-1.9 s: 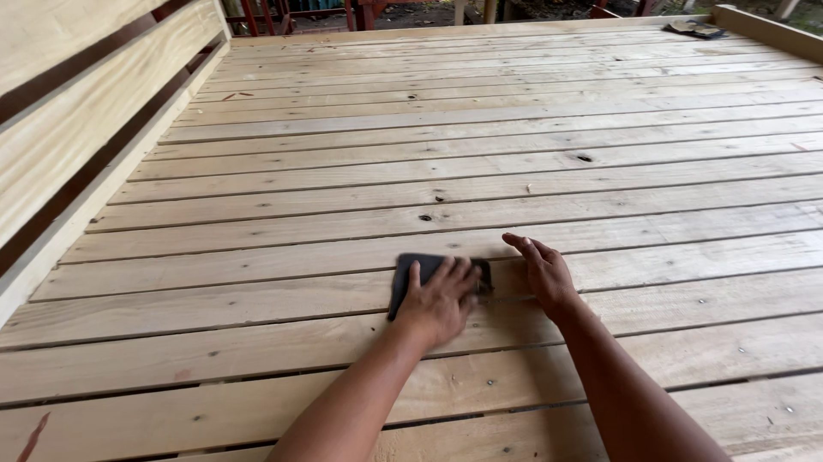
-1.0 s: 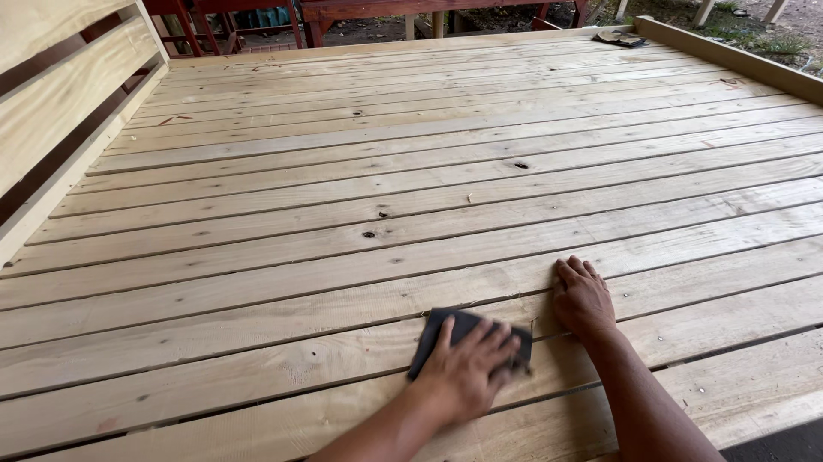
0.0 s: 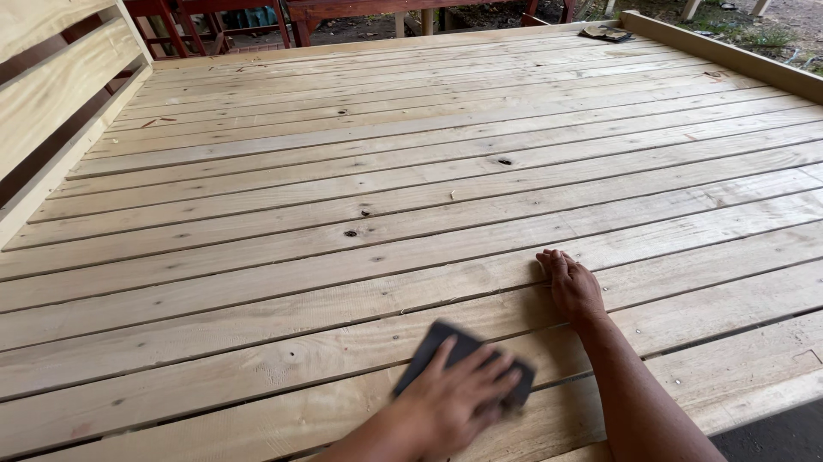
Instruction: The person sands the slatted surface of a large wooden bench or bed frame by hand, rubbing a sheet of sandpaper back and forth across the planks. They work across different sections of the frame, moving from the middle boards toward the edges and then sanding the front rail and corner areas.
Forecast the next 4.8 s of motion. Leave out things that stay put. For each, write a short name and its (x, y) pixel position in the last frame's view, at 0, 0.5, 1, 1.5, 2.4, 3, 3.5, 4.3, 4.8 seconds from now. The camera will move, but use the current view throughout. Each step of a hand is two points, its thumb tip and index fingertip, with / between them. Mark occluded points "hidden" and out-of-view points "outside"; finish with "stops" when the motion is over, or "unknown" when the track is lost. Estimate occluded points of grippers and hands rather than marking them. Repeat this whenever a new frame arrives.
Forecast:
dark gray sandpaper sheet: (460, 371) (470, 316) (403, 303) (253, 362) (291, 369) (110, 369) (48, 405) (86, 346) (62, 352)
left hand: (502, 416)/(512, 374) (515, 342)/(515, 308) (443, 316)/(439, 284) (307, 352)/(289, 314) (329, 382)/(325, 334) (169, 353)/(159, 313) (106, 389)/(105, 350) (131, 332)/(131, 303) (109, 335)/(109, 305)
right hand: (554, 245)/(536, 250) (547, 244)/(532, 250) (481, 273)/(472, 254) (476, 284)/(474, 253) (439, 278)/(456, 245) (331, 319)/(352, 279) (250, 351)/(268, 307) (196, 336)/(221, 296) (193, 337)/(219, 297)

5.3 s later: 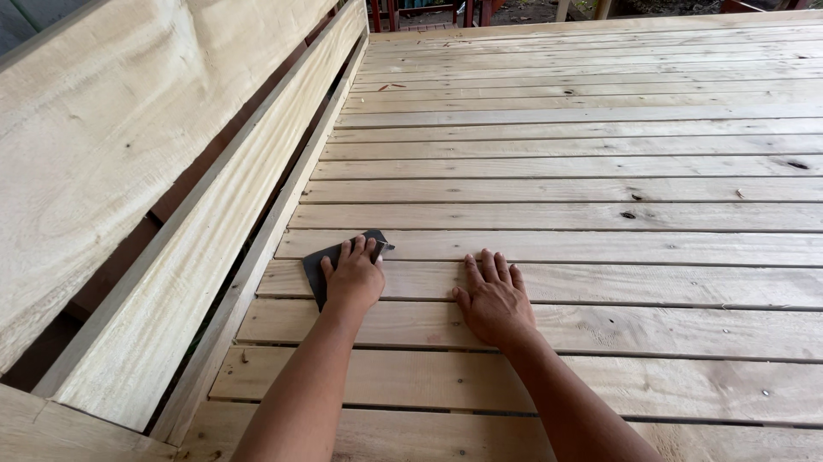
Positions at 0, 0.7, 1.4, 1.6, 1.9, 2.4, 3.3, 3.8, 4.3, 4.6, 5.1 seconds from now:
dark gray sandpaper sheet: (343, 267) (346, 295) (414, 265) (420, 272) (415, 273) (416, 271) (424, 267) (437, 344) (274, 403) (387, 405) (330, 401)
left hand: (381, 253)/(373, 232) (383, 291)/(378, 262) (416, 259)/(427, 267) (391, 253)/(418, 255) (391, 254)/(408, 254) (412, 264)/(409, 260) (406, 263)/(406, 250) (323, 297)/(320, 280) (272, 270)/(308, 276) (285, 266)/(317, 279) (290, 263)/(317, 285)
right hand: (457, 288)/(473, 254) (457, 287)/(472, 255) (468, 261)/(476, 240) (459, 252)/(454, 237) (448, 270)/(451, 278) (460, 259)/(453, 272) (464, 257)/(433, 253) (443, 395)/(411, 364) (311, 461)/(253, 454) outside/(371, 459) (361, 455)/(311, 457)

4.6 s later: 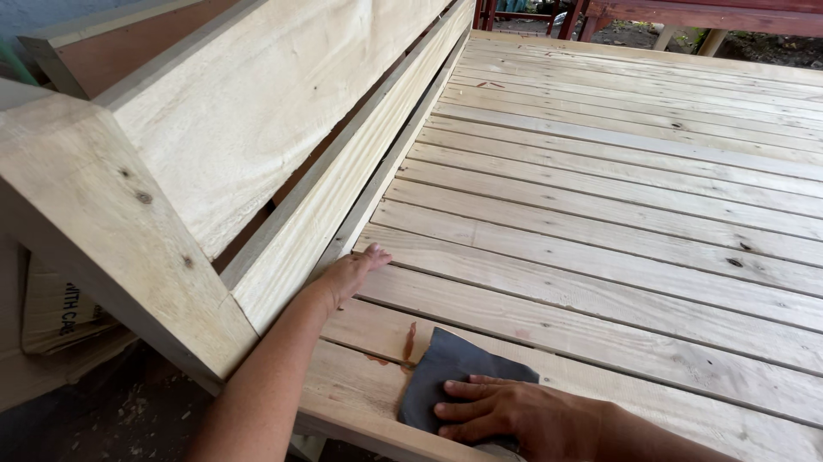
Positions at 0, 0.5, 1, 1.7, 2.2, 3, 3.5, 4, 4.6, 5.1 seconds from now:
dark gray sandpaper sheet: (463, 388) (408, 370) (382, 359) (380, 379) (351, 382) (421, 407) (410, 404) (456, 413) (515, 412) (448, 369)
left hand: (384, 235)/(400, 254) (389, 233)/(398, 260) (393, 234)/(398, 260) (392, 235)/(397, 263) (397, 241)/(399, 264) (398, 242)/(398, 266) (403, 240)/(398, 265) (402, 245)/(398, 267) (399, 254)/(393, 253) (394, 235)/(407, 257)
right hand: outside/(440, 434) (431, 427)/(384, 416) (411, 411)/(358, 410) (386, 423)/(356, 395) (370, 419)/(334, 408) (428, 447)/(389, 429) (406, 448)/(375, 419) (437, 461)/(412, 421) outside/(470, 424) (424, 408)/(410, 381)

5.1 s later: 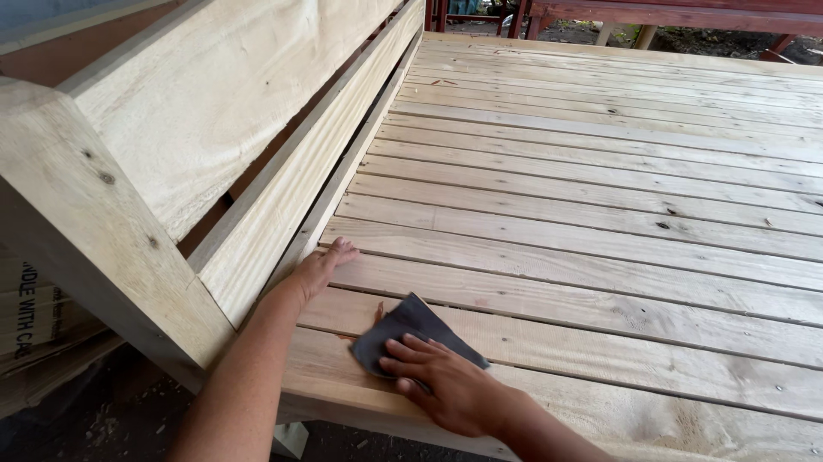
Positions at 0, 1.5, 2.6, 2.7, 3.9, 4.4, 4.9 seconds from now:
dark gray sandpaper sheet: (414, 343) (431, 334) (370, 321) (369, 313) (347, 332) (412, 369) (441, 378)
left hand: (355, 224)/(371, 246) (338, 243)/(351, 243) (314, 228)/(338, 219) (311, 226)/(340, 221) (317, 222)/(351, 234) (319, 224)/(370, 252) (328, 227)/(373, 258)
right hand: (393, 379)/(380, 359) (412, 371)/(395, 346) (347, 352)/(334, 329) (345, 341)/(334, 318) (322, 377)/(310, 359) (418, 377)/(387, 379) (445, 384)/(414, 386)

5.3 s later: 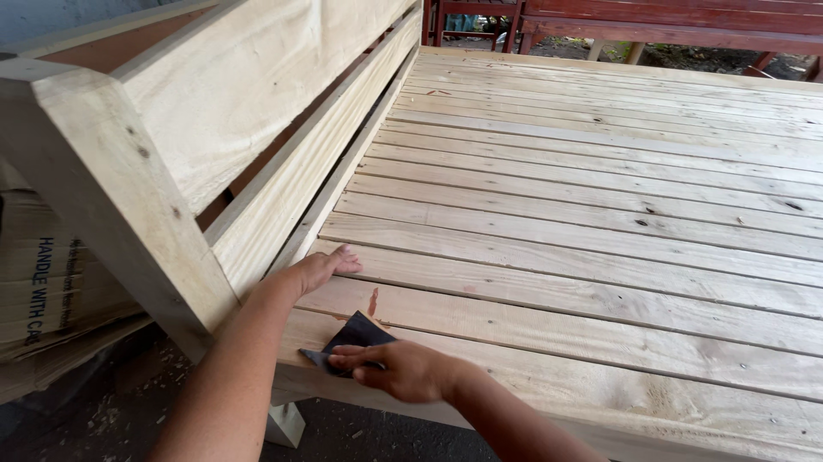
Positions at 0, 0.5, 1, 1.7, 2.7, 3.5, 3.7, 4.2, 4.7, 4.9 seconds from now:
dark gray sandpaper sheet: (354, 346) (311, 335) (317, 336) (452, 363) (467, 362) (435, 352) (345, 335) (322, 331) (473, 360) (476, 364)
left hand: (351, 238)/(365, 267) (350, 238)/(358, 266) (352, 238)/(361, 265) (347, 267)/(341, 279) (359, 281)/(336, 278) (328, 253)/(367, 268) (330, 246)/(366, 272) (342, 250)/(343, 277) (381, 253)/(366, 281) (453, 263)/(421, 267)
right hand: (360, 375)/(338, 363) (295, 383)/(274, 357) (299, 391)/(277, 353) (449, 404)/(421, 368) (464, 398)/(436, 367) (427, 376)/(407, 358) (338, 362)/(325, 345) (314, 359)/(302, 345) (460, 381)/(446, 366) (468, 387)/(453, 371)

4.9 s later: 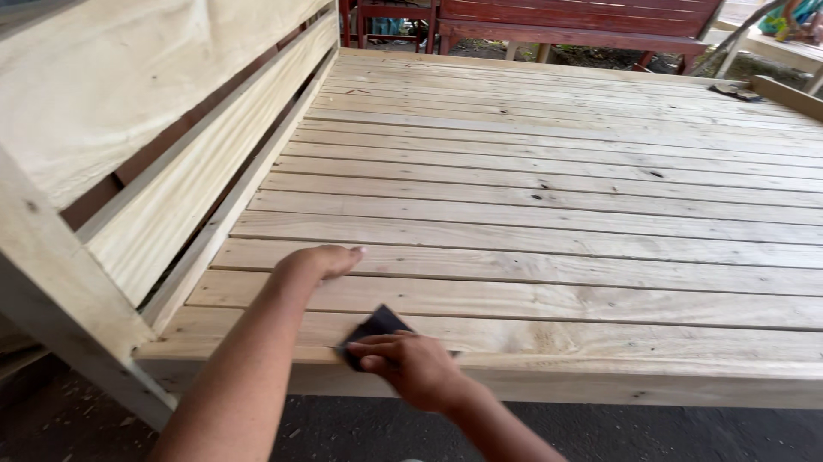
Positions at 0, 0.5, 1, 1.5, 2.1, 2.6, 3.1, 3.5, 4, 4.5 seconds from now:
dark gray sandpaper sheet: (382, 339) (428, 336) (489, 338) (577, 342) (578, 346) (597, 352) (634, 357) (568, 350) (541, 341) (472, 339)
left hand: (363, 250)/(337, 258) (374, 263)/(347, 281) (381, 271)/(348, 272) (410, 266)/(385, 267) (452, 278)/(440, 271) (450, 280)/(440, 268) (452, 273)/(442, 266) (451, 266)/(443, 262) (448, 263)/(443, 259) (427, 236)/(439, 253)
right hand: (374, 360)/(362, 349) (423, 347)/(418, 350) (481, 349)/(473, 356) (542, 366)/(533, 338) (547, 366)/(539, 343) (559, 372)/(550, 345) (597, 366)/(591, 342) (552, 372)/(536, 351) (526, 364)/(517, 343) (465, 373)/(458, 346)

